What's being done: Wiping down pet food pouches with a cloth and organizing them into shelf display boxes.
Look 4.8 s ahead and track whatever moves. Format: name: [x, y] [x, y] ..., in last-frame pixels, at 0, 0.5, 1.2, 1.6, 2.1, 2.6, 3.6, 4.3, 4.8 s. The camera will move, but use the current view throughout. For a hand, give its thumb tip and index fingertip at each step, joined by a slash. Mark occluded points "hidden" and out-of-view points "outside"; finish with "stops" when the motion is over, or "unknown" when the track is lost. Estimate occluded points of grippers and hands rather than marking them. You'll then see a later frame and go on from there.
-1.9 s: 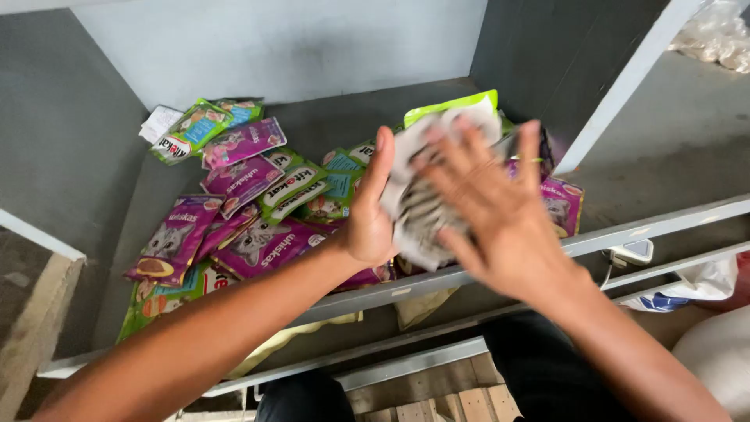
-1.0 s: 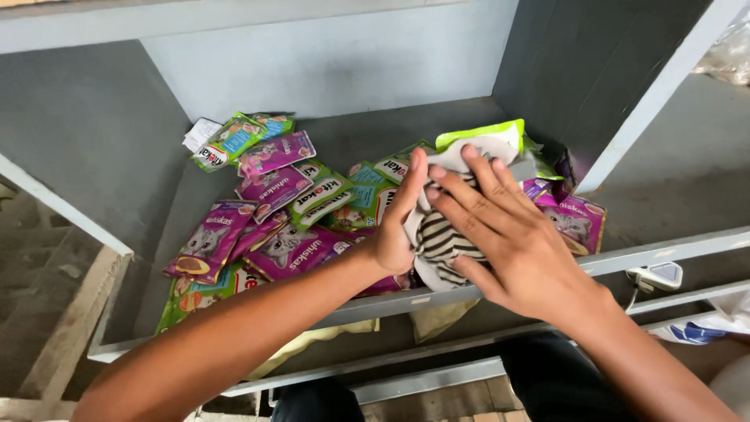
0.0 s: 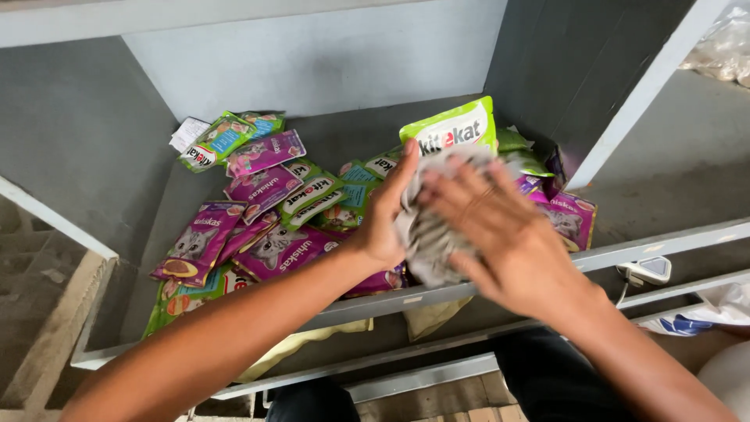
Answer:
striped grey cloth: [443, 217] [454, 195] [444, 215] [443, 216] [457, 200] [452, 209] [457, 203] [469, 191] [446, 215]
left hand: [408, 147]/[444, 178] [399, 143]/[478, 145] [402, 149]/[471, 162] [402, 149]/[476, 160] [406, 145]/[474, 148] [421, 151]/[453, 157] [428, 157]/[451, 150] [428, 152]/[460, 148] [413, 143]/[441, 155]
right hand: [441, 247]/[431, 194] [460, 233]/[458, 153] [441, 261]/[428, 196] [451, 247]/[439, 194] [465, 240]/[464, 170] [461, 244]/[445, 185] [470, 231]/[455, 172] [482, 225]/[470, 160] [458, 259]/[433, 199]

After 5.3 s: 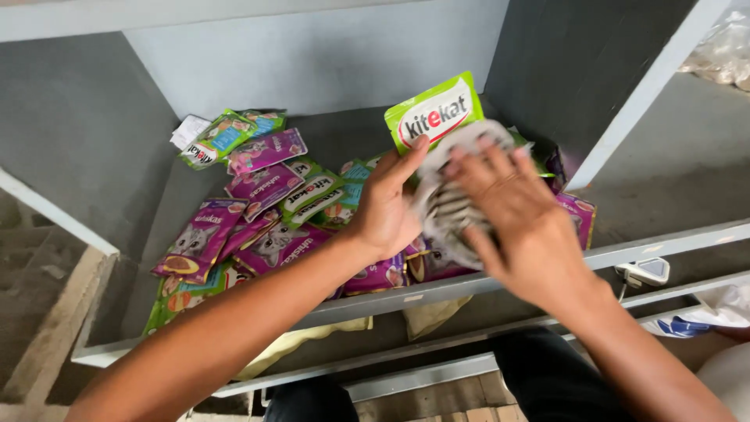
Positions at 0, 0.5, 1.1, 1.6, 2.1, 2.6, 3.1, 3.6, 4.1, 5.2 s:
striped grey cloth: [457, 193] [438, 212] [448, 203] [442, 210] [444, 201] [466, 178] [451, 194] [458, 178] [491, 187] [454, 173]
green Kitekat Junior pouch: [443, 129] [438, 132] [420, 126] [417, 126] [415, 125] [440, 138] [474, 144] [446, 137] [474, 134] [465, 119]
left hand: [420, 148]/[441, 135] [408, 139]/[443, 139] [387, 124]/[437, 115] [380, 123]/[431, 111] [380, 119]/[429, 103] [392, 128]/[447, 114] [394, 137]/[467, 164] [397, 135]/[482, 143] [448, 158]/[474, 108] [405, 134]/[472, 132]
right hand: [472, 229]/[457, 169] [449, 254]/[422, 194] [458, 237]/[449, 178] [467, 246]/[440, 189] [469, 244]/[447, 183] [482, 228]/[476, 163] [456, 233]/[443, 177] [465, 217]/[460, 144] [464, 205]/[475, 188] [454, 212]/[458, 141]

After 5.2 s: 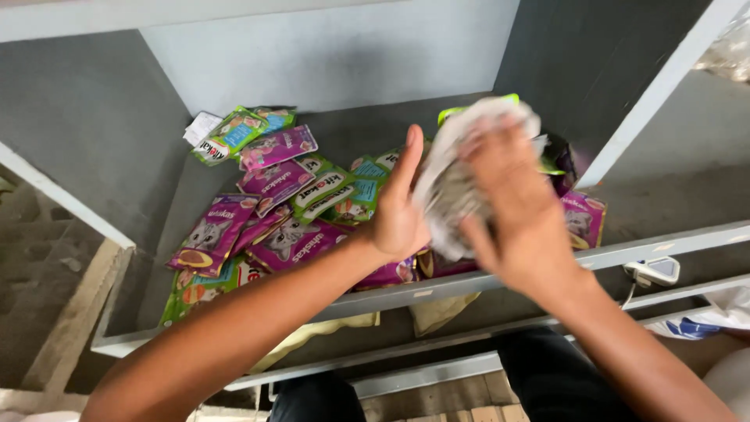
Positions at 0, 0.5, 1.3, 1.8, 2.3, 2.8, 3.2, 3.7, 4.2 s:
striped grey cloth: [463, 176] [480, 174] [455, 202] [478, 181] [448, 213] [465, 197] [456, 201] [457, 202] [443, 222]
green Kitekat Junior pouch: [475, 123] [477, 128] [480, 137] [470, 135] [477, 142] [462, 135] [465, 134] [462, 130] [446, 129]
left hand: [415, 137]/[481, 135] [420, 145]/[492, 144] [413, 144]/[475, 151] [410, 141]/[491, 139] [410, 139]/[478, 153] [400, 133]/[470, 131] [409, 137]/[473, 141] [418, 135]/[471, 128] [415, 135]/[445, 137]
right hand: [463, 214]/[468, 144] [475, 213]/[477, 136] [457, 247]/[446, 176] [480, 208]/[487, 140] [450, 257]/[430, 186] [473, 218]/[469, 153] [470, 236]/[460, 162] [470, 232]/[455, 165] [464, 267]/[430, 207]

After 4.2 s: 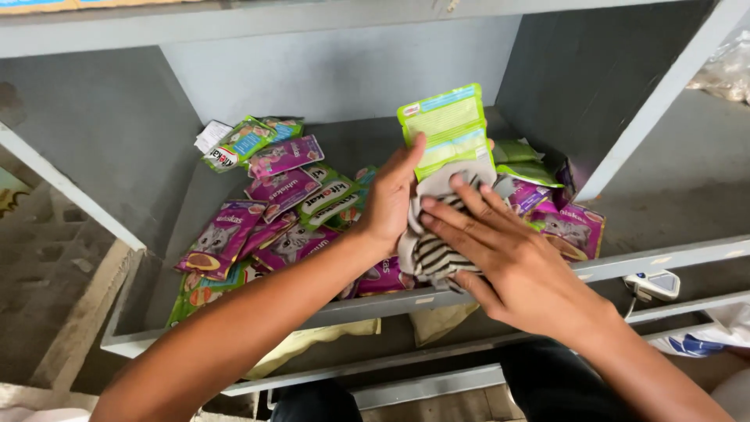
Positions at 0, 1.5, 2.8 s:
striped grey cloth: [443, 229] [544, 219] [474, 262]
green Kitekat Junior pouch: [446, 138] [524, 161] outside
left hand: [416, 143]/[445, 145] [511, 152]/[497, 107] outside
right hand: [463, 274]/[430, 215] [522, 210]/[516, 203] [465, 254]/[468, 203]

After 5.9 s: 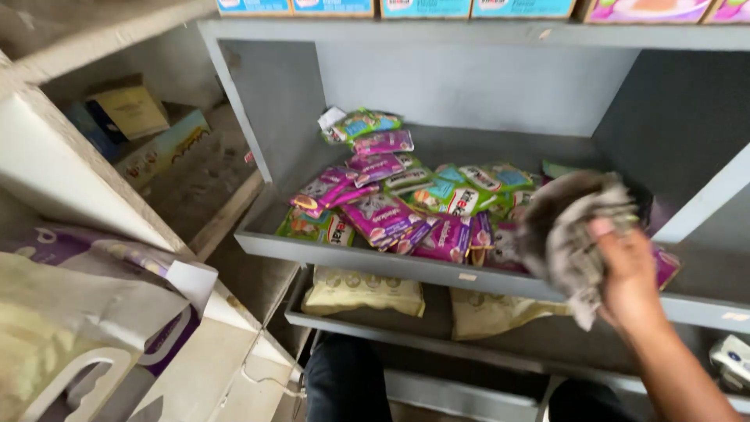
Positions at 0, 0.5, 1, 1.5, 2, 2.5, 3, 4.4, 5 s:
striped grey cloth: [577, 240] outside outside outside outside [698, 212] [653, 199] [551, 191] [583, 184]
green Kitekat Junior pouch: [559, 170] [559, 170] [559, 170] [596, 197] [593, 201] [605, 184] [578, 160] [597, 145] [568, 146]
right hand: [591, 227]/[566, 217] [744, 313]/outside outside outside outside [679, 213]/[719, 180] [634, 189]/[641, 186] [534, 222]/[557, 171] [557, 213]/[581, 159]

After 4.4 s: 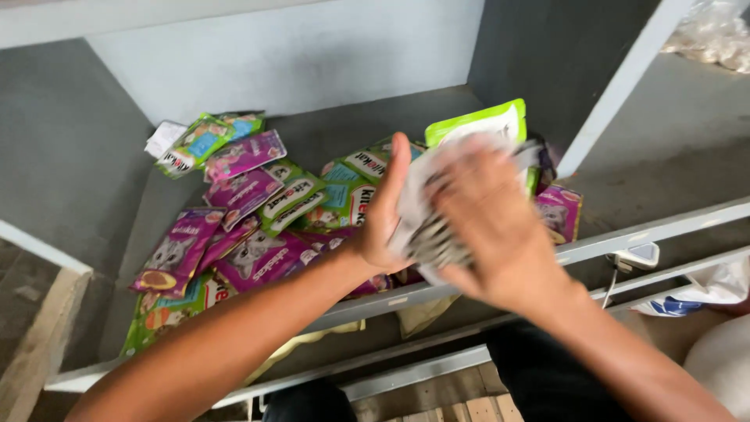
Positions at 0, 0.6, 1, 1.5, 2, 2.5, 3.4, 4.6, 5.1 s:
striped grey cloth: [443, 209] [476, 190] [451, 222] [487, 192] [447, 225] [465, 193] [483, 196] [471, 203] [457, 211]
green Kitekat Junior pouch: [480, 141] [447, 146] [489, 157] [456, 150] [487, 158] [440, 149] [450, 151] [478, 141] [492, 152]
left hand: [399, 145]/[480, 155] [406, 148]/[495, 152] [415, 153]/[496, 161] [416, 149]/[505, 148] [412, 154]/[484, 165] [403, 147]/[491, 149] [413, 152]/[500, 149] [410, 150]/[494, 157] [425, 161]/[493, 152]
right hand: [434, 255]/[443, 179] [457, 231]/[466, 159] [447, 258]/[443, 188] [466, 227]/[477, 155] [449, 266]/[438, 197] [455, 232]/[455, 159] [476, 233]/[470, 159] [470, 247]/[461, 173] [454, 253]/[452, 180]

